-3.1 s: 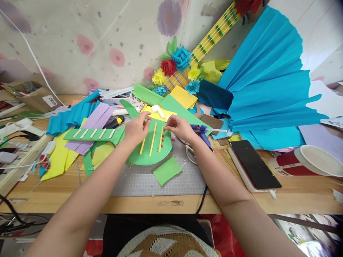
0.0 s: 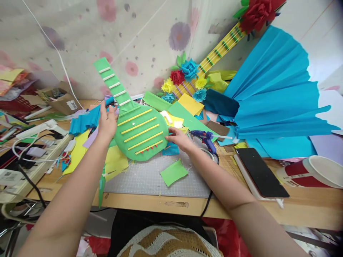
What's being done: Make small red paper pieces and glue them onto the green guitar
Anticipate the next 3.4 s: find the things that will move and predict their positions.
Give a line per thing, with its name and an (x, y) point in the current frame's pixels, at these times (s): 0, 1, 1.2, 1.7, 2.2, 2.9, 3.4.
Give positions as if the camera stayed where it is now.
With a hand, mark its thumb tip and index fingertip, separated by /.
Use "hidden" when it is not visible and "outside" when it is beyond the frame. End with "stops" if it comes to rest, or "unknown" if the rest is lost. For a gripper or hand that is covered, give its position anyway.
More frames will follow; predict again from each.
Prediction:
green paper guitar: (137, 125) (149, 128) stops
right hand: (166, 138)/(163, 131) (169, 143)/(170, 140) (170, 143)/(172, 140) (163, 145)/(161, 141) (162, 145)/(161, 145) stops

